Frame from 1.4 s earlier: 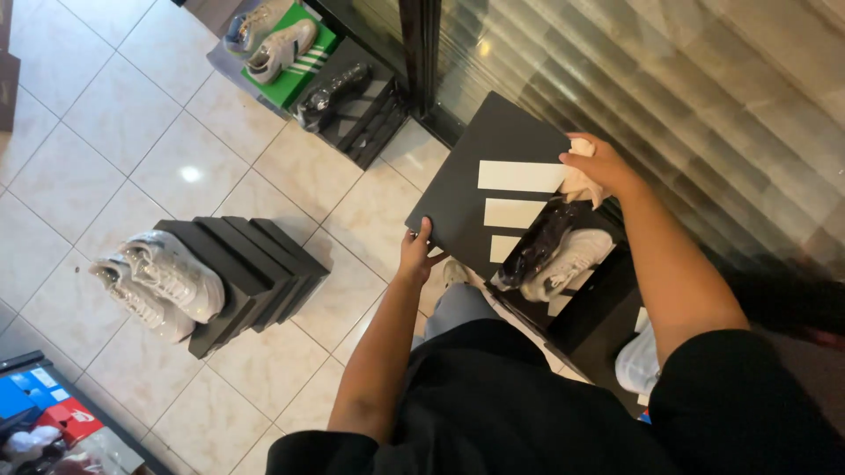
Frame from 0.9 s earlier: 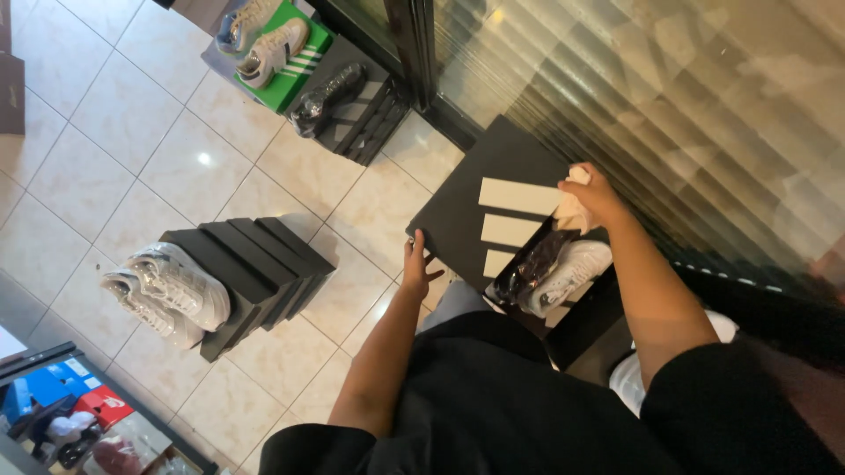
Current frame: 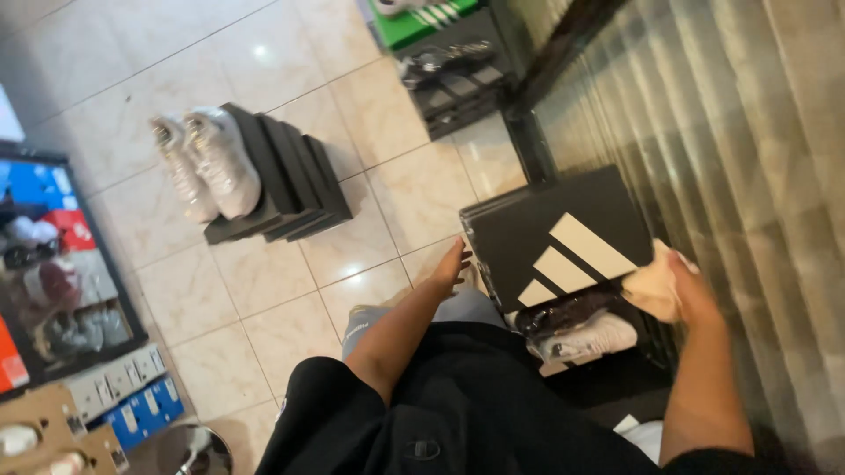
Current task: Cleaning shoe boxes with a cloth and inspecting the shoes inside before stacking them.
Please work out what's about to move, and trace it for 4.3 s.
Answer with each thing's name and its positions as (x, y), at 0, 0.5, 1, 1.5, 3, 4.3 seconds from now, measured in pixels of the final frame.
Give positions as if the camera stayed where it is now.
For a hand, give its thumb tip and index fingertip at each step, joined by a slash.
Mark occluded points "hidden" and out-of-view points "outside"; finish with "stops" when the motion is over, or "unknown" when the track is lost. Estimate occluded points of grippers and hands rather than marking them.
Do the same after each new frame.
pale peach cloth: (655, 284) (583, 240) (226, 337) (183, 308) (216, 196) outside
left hand: (456, 238)/(466, 245) (327, 278)/(346, 268) (201, 339)/(221, 311) (177, 311)/(180, 298) (251, 199)/(237, 204) outside
right hand: (672, 256)/(660, 253) (609, 228)/(607, 216) (206, 327)/(219, 295) (162, 320)/(163, 287) (206, 186)/(223, 177) outside

